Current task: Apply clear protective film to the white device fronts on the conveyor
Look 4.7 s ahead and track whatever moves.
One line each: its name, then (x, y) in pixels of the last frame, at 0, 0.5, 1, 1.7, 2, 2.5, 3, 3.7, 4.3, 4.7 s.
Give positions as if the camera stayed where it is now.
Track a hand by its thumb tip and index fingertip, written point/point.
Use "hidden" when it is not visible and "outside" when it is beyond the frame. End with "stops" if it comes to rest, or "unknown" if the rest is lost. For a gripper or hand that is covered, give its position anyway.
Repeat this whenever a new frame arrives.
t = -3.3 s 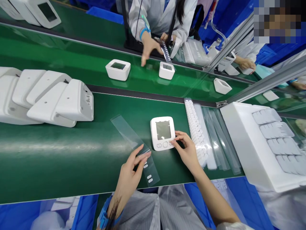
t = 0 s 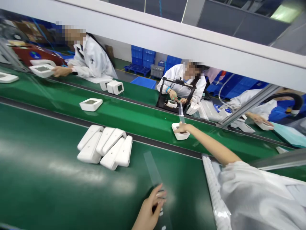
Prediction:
clear film strip with small white stickers: (157, 188) (156, 199) (166, 208) (160, 213) (159, 209) (154, 206) stops
white monitor device with grey screen: (180, 131) (187, 193) stops
left hand: (162, 201)/(162, 186) (164, 219)/(159, 195) outside/(171, 216) outside/(176, 223) outside/(172, 221) (165, 229)/(165, 213) stops
right hand: (174, 135)/(178, 125) (185, 198)/(177, 210) outside outside outside (187, 209)/(187, 212) (184, 208)/(185, 212) stops

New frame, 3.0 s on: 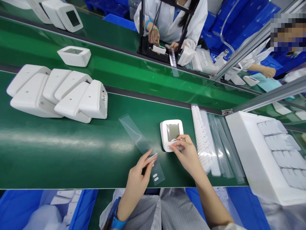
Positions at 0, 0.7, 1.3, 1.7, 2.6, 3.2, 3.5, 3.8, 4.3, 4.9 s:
right hand: (171, 145)/(171, 148) (170, 145)/(171, 148) (170, 145)/(171, 148) (171, 145)/(171, 148) (171, 146)/(170, 149) (173, 146)/(172, 148) (173, 147)/(172, 148) (174, 146)/(172, 147) (180, 141)/(182, 133) (159, 164)/(152, 165)

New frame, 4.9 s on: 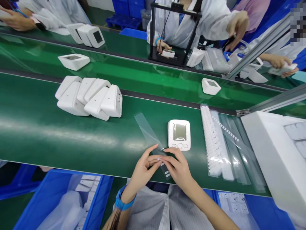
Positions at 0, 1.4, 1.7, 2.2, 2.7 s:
clear film strip with small white stickers: (154, 146) (154, 154) stops
left hand: (161, 161)/(158, 146) (157, 158)/(156, 159) stops
right hand: (166, 159)/(159, 159) (188, 145)/(189, 147) stops

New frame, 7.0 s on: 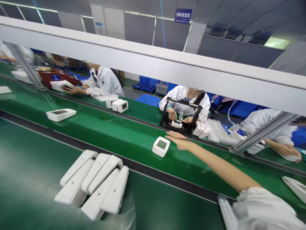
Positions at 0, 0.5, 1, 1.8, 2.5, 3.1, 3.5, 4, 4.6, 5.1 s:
white monitor device with grey screen: (161, 146) (175, 158) outside stops
right hand: (178, 143)/(169, 135) (175, 169)/(171, 144) outside outside outside outside outside outside outside outside

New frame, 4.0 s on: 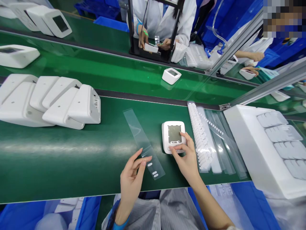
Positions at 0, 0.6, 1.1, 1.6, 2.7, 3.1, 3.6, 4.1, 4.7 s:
left hand: (145, 159)/(142, 149) (145, 160)/(142, 150) (145, 160)/(142, 150) (145, 160)/(142, 150) (145, 159)/(142, 150) (149, 160)/(150, 152) (152, 161)/(151, 152) (152, 161)/(150, 153) (149, 162)/(147, 155)
right hand: (172, 147)/(172, 151) (172, 147)/(173, 152) (172, 148)/(173, 153) (173, 148)/(173, 155) (173, 147)/(174, 149) (172, 149)/(173, 148) (161, 162)/(156, 164) (161, 163)/(156, 164) (160, 165)/(155, 165)

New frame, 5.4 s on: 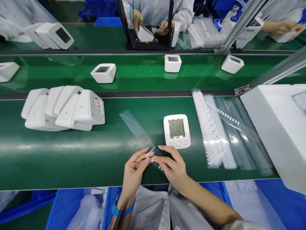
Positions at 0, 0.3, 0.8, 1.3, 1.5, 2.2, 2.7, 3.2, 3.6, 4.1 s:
right hand: (160, 158)/(155, 160) (158, 158)/(155, 160) (187, 142)/(187, 143) (187, 142)/(188, 144) (187, 142)/(187, 144) (187, 142)/(187, 145) (187, 142)/(187, 145) (187, 142)/(186, 143) stops

